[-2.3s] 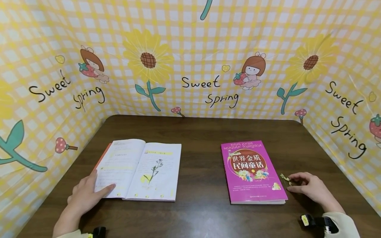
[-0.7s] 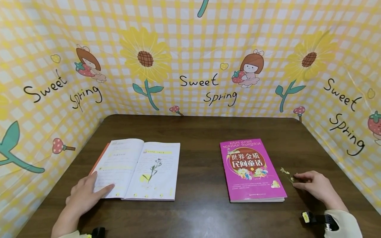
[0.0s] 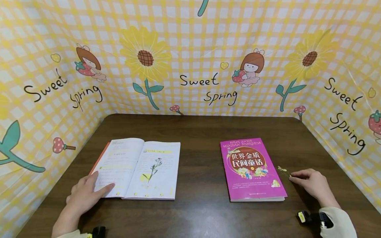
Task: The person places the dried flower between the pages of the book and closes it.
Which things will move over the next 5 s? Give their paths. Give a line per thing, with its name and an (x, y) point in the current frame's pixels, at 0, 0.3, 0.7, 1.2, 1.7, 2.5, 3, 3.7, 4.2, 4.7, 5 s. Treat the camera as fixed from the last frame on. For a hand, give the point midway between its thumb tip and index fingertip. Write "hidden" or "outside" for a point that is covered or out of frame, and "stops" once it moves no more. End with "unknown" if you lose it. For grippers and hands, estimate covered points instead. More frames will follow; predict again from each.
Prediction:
small dried flower sprig with yellow blossoms: (285, 171) (285, 172) (284, 172) (283, 171) (283, 173) (284, 173) (285, 170) (288, 166) (272, 155) (242, 152) (224, 153)

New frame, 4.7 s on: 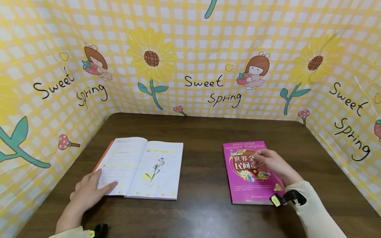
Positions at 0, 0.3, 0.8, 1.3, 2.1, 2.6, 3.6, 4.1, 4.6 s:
small dried flower sprig with yellow blossoms: (245, 154) (227, 154) (195, 162) (174, 155) (170, 151) stops
right hand: (246, 157) (227, 158) (197, 165) (174, 159) (168, 153) (169, 152) (200, 164) (221, 173) (231, 175)

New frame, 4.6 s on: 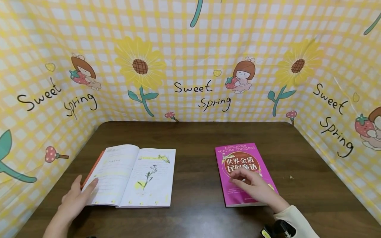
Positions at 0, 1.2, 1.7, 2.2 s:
left hand: (84, 175) (88, 180) (97, 173) unknown
right hand: (224, 178) (225, 180) (217, 186) unknown

